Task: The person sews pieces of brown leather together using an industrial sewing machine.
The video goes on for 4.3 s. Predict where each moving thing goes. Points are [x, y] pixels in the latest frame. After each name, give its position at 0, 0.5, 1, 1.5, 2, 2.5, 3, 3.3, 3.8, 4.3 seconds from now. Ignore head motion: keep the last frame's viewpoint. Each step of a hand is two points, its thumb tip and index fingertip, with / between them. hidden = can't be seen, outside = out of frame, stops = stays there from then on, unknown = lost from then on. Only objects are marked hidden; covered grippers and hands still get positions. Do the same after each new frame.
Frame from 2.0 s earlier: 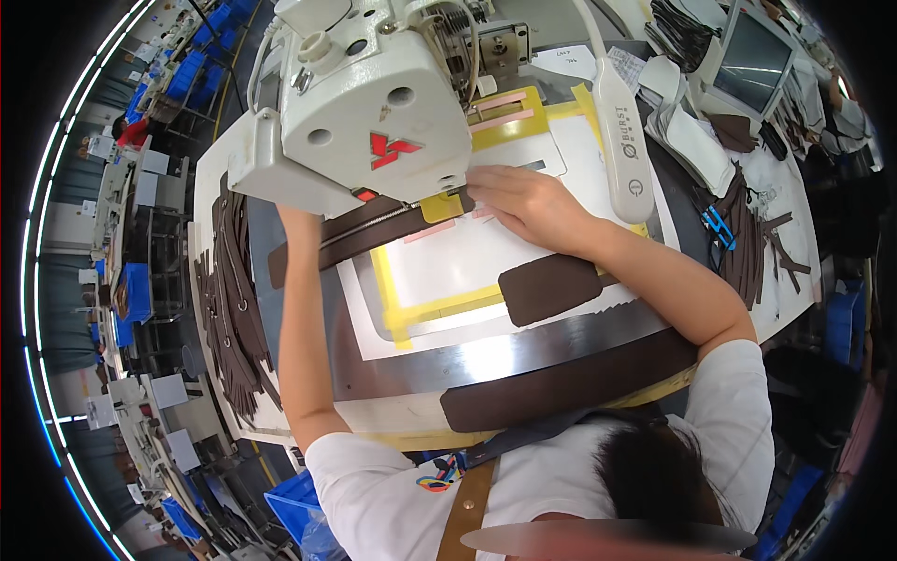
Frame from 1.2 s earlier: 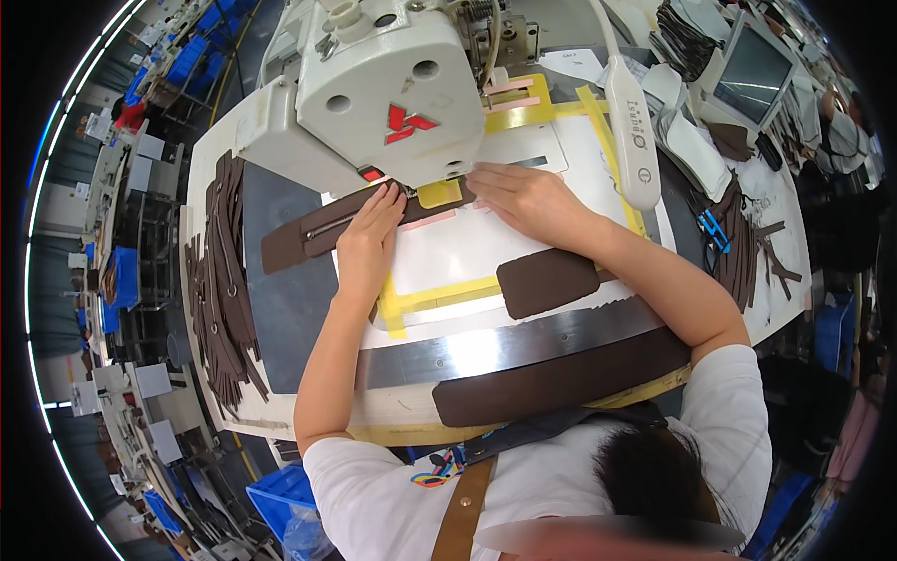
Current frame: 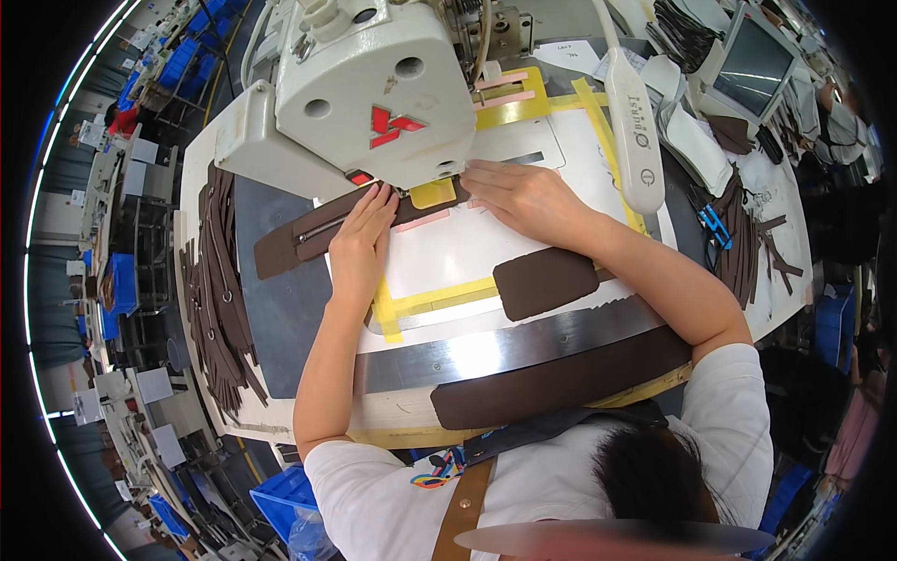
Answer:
right hand: [483, 207]/[475, 184] [482, 206]/[475, 184] [483, 207]/[474, 184] [487, 206]/[475, 185] [495, 198]/[482, 182] [496, 194]/[485, 180] [497, 197]/[483, 182] [496, 198]/[479, 183] [494, 199]/[478, 183] [488, 202]/[486, 185]

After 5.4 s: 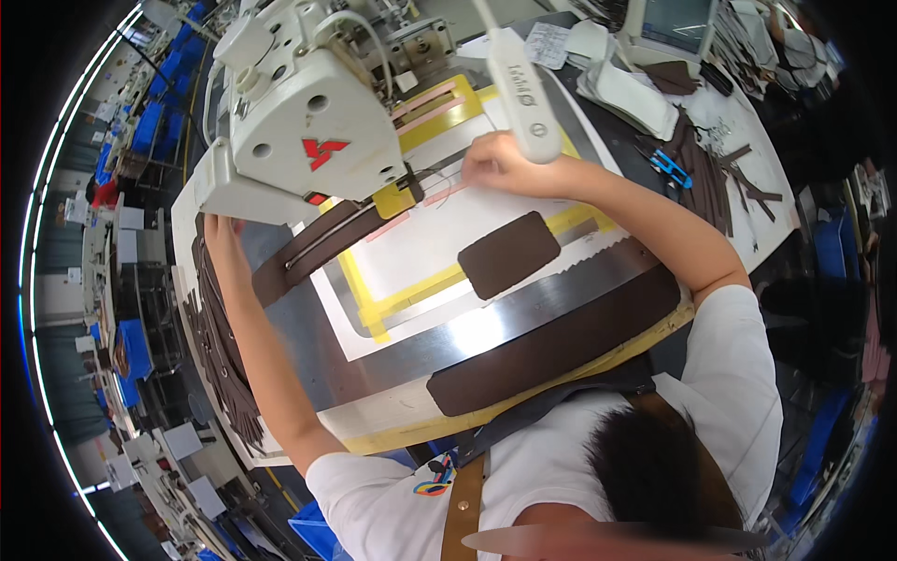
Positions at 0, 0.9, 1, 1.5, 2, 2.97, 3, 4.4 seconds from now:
narrow brown strip: hidden [674, 252] [677, 245] [566, 285] [521, 234] [485, 287] [485, 284] hidden
left hand: [223, 191]/[226, 181] [478, 359]/[493, 336] [481, 357]/[494, 335] [563, 274]/[585, 259] [508, 264]/[503, 222] [446, 321]/[431, 295] [447, 319]/[432, 292] [399, 193]/[390, 189]
right hand: [477, 182]/[473, 178] [688, 259]/[694, 256] [682, 266]/[693, 262] [577, 307]/[577, 297] [545, 219]/[543, 232] [537, 247]/[540, 253] [537, 247]/[540, 253] [455, 174]/[434, 169]

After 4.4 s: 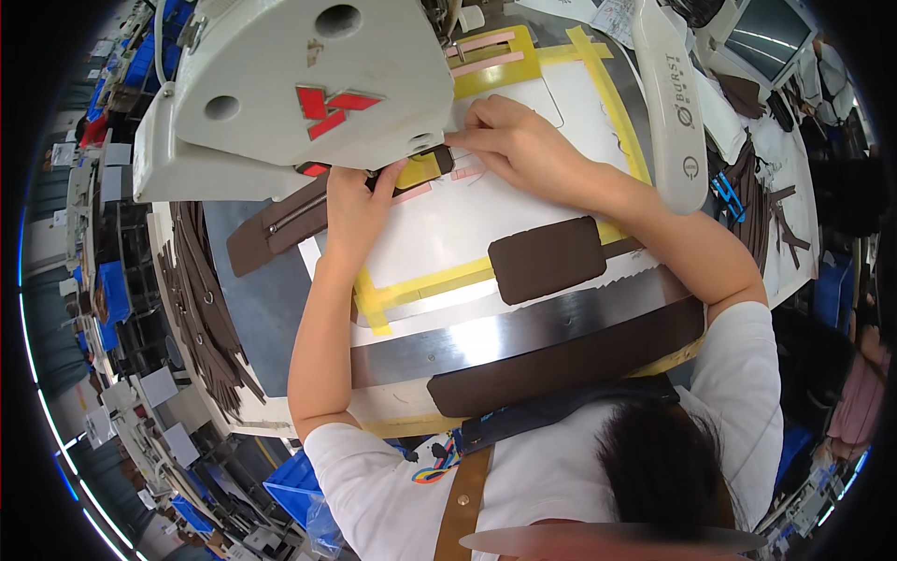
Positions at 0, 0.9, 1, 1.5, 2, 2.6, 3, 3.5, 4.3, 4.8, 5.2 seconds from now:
long brown leather zipper panel: [322, 205] [322, 207] [324, 204] [335, 200] stops
left hand: [401, 163]/[391, 156] [398, 170]/[389, 155] [401, 186]/[390, 157] [453, 204]/[424, 145] [452, 198]/[429, 145] [445, 198]/[428, 147] [446, 199]/[429, 147] [451, 203]/[426, 147] [452, 201]/[426, 147] [449, 199]/[424, 147] [441, 196]/[423, 150]

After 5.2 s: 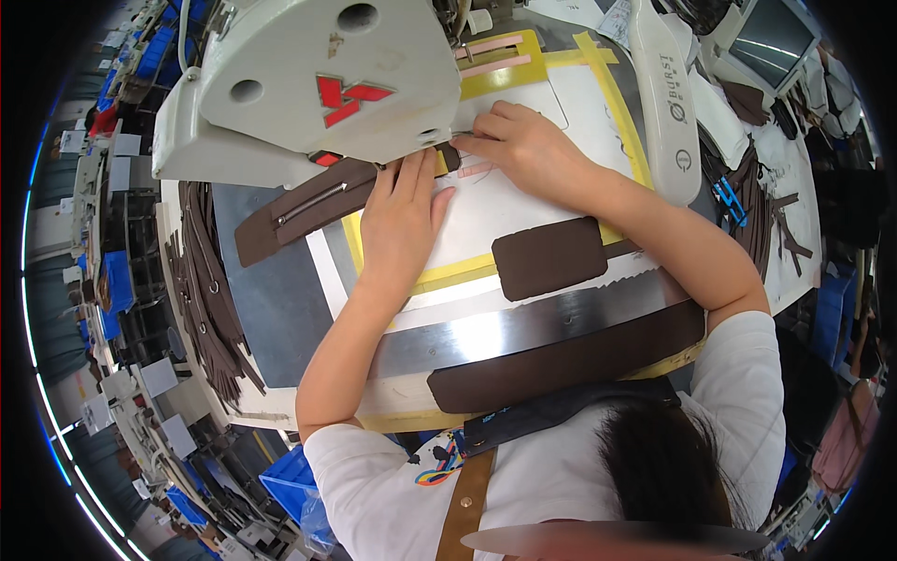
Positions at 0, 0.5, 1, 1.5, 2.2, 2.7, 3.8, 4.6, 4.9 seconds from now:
left hand: [448, 194]/[432, 148] [450, 186]/[433, 144] [441, 185]/[431, 148] [426, 184]/[430, 146] [428, 183]/[430, 147] [430, 181]/[431, 148] [429, 176]/[430, 144] stops

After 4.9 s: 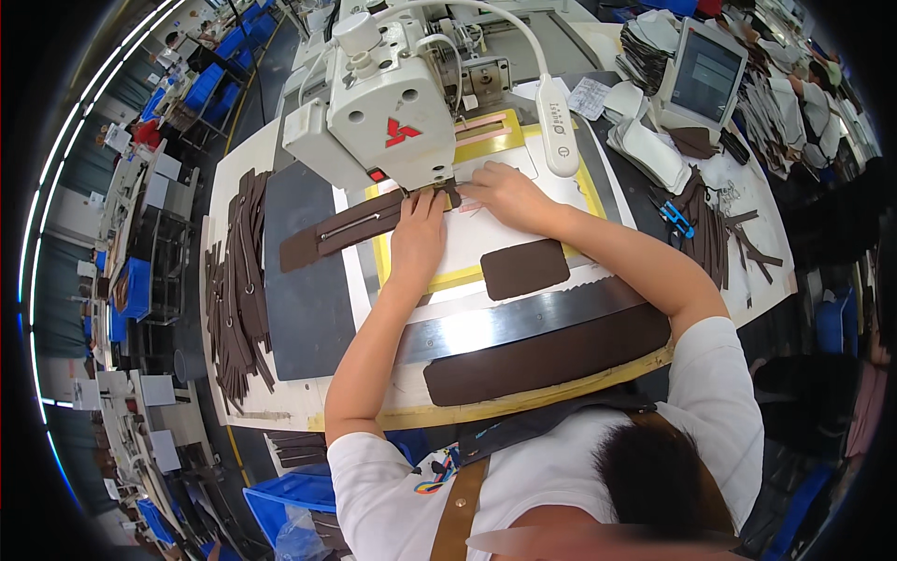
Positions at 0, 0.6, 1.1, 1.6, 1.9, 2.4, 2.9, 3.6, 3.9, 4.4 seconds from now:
right hand: [481, 200]/[464, 189] [475, 202]/[457, 193] [506, 189]/[488, 180] [694, 130]/[677, 94] [695, 129]/[681, 96] [532, 197]/[524, 191] [481, 204]/[464, 191] [479, 205]/[466, 192] [480, 207]/[462, 194] [483, 207]/[478, 201]

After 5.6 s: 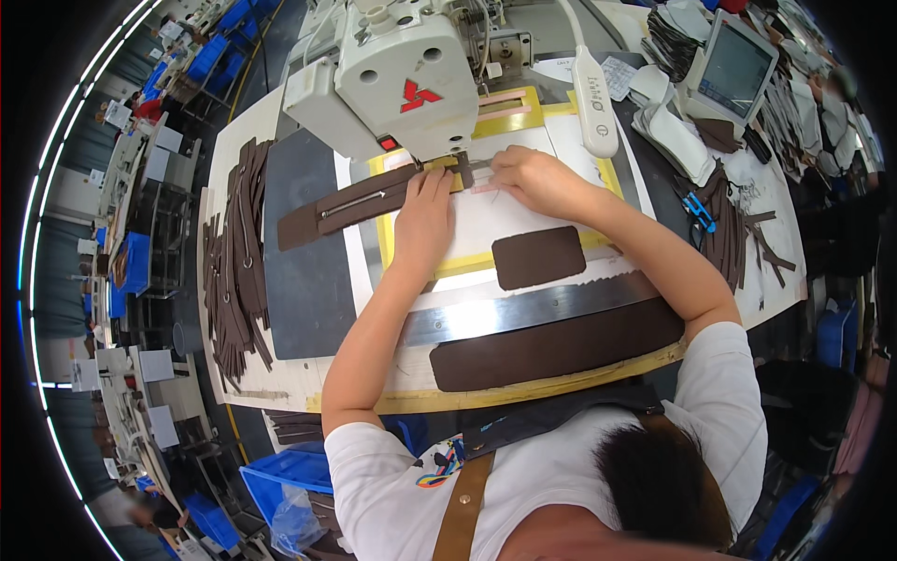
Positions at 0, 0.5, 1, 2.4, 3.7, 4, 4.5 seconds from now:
long brown leather zipper panel: [371, 198] [375, 209] [375, 208] [374, 212] [357, 210] [373, 210] [376, 209]
small rounded brown leather patch: [538, 257] [538, 257] [538, 257] [543, 268] [446, 182] [436, 178] [436, 176]
left hand: [445, 199]/[449, 171] [454, 213]/[454, 184] [455, 214]/[455, 184] [450, 211]/[463, 180] [416, 225]/[431, 207] [464, 235]/[465, 195] [463, 227]/[464, 195]
right hand: [501, 185]/[503, 184] [480, 189]/[479, 181] [496, 171]/[474, 163] [566, 259]/[566, 242] [498, 212]/[487, 197] [495, 212]/[476, 190] [504, 193]/[481, 172]

